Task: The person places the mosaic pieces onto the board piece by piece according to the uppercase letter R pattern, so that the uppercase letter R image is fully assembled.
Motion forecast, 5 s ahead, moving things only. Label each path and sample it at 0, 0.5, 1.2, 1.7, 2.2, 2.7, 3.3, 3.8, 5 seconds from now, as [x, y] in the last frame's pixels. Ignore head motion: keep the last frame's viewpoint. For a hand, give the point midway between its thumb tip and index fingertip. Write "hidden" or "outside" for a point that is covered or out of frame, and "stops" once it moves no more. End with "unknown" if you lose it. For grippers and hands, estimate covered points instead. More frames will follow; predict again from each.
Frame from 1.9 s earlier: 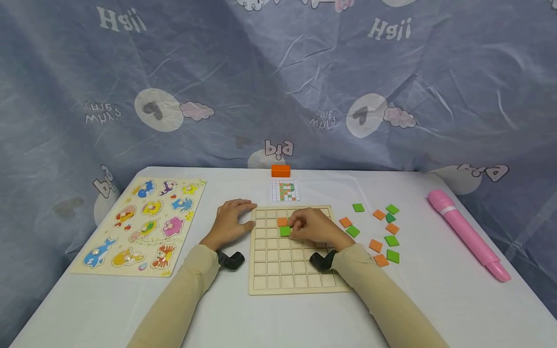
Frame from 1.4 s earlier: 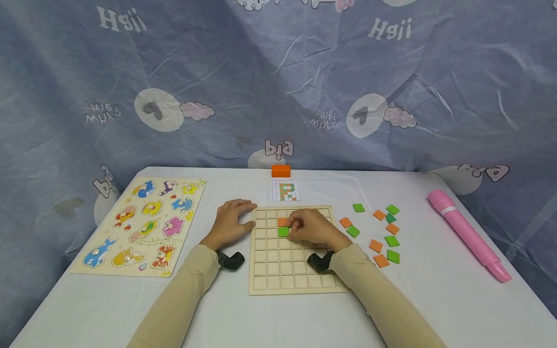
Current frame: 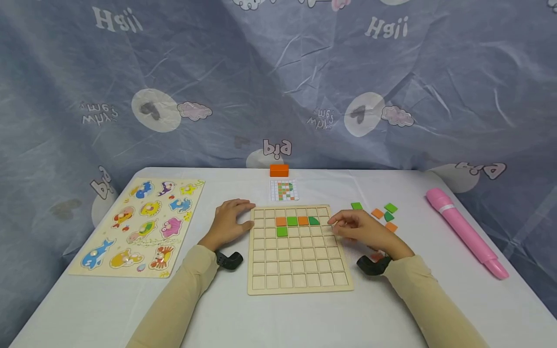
orange square tile: [376, 256] [376, 256] [376, 256] [376, 256] [379, 257] [379, 249] [359, 238] [333, 235] [289, 238]
right hand: [338, 229] [377, 235] [392, 248] [393, 258] [391, 259] [389, 249] [370, 240] [344, 237] [299, 239]

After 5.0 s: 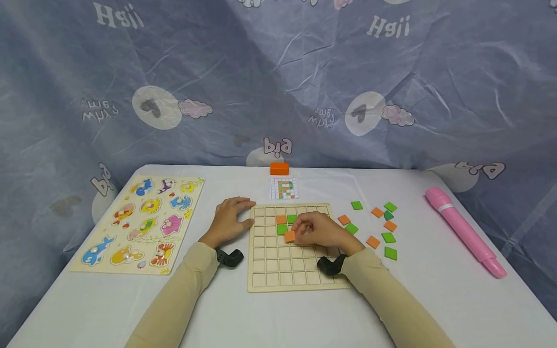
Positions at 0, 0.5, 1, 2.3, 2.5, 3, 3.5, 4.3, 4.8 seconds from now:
light green square tile: [352, 228] [352, 228] [352, 228] [352, 228] [352, 228] [352, 228] [354, 228] [351, 226] [336, 226]
right hand: [300, 238] [295, 240] [294, 242] [356, 219] [362, 220] [360, 226] [364, 228] [362, 228] [347, 227]

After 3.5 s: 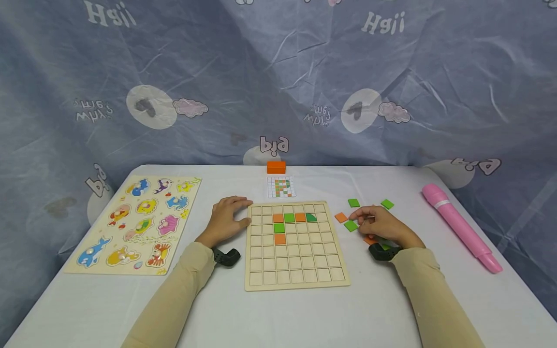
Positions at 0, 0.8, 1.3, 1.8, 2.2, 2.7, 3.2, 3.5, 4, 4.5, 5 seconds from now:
light green square tile: [351, 226] [348, 224] [332, 224] [317, 229] [307, 232] [297, 235] [292, 237] stops
right hand: [360, 226] [358, 226] [344, 225] [328, 231] [317, 234] [308, 238] [302, 239] [302, 240] [307, 236] [339, 230] [371, 228]

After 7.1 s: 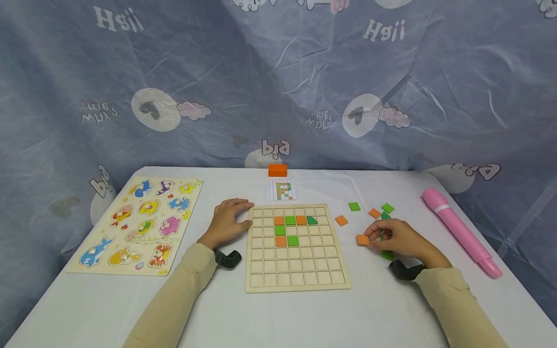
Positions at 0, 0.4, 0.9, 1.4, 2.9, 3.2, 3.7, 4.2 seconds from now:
orange square tile: [363, 240] [349, 238] [326, 236] [314, 235] [304, 240] stops
right hand: [373, 242] [360, 240] [337, 237] [325, 237] [316, 239] [324, 230] [355, 212] [388, 208]

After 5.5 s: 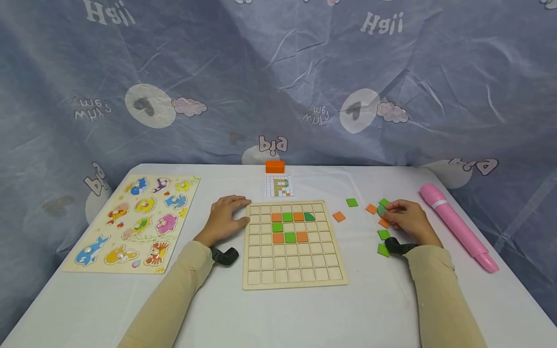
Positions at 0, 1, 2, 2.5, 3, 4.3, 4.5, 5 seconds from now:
dark green quarter-circle tile: [381, 210] [382, 202] [333, 214] [319, 225] [312, 235] stops
right hand: [391, 213] [387, 204] [343, 212] [328, 224] [322, 233] [322, 232] [326, 227] [355, 219]

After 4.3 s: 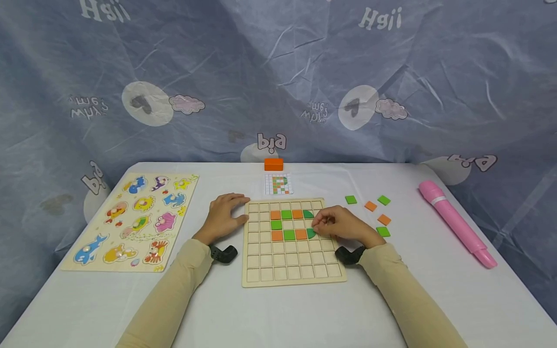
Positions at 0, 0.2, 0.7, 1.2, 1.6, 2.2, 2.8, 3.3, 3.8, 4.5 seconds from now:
light green square tile: [383, 247] [383, 247] [383, 247] [383, 247] [383, 247] [383, 247] [380, 248] [379, 245] [366, 239] [334, 226]
right hand: [321, 230] [324, 225] [354, 216] [390, 226] [396, 231] [393, 244] [391, 248] [393, 248] [379, 240] [346, 227]

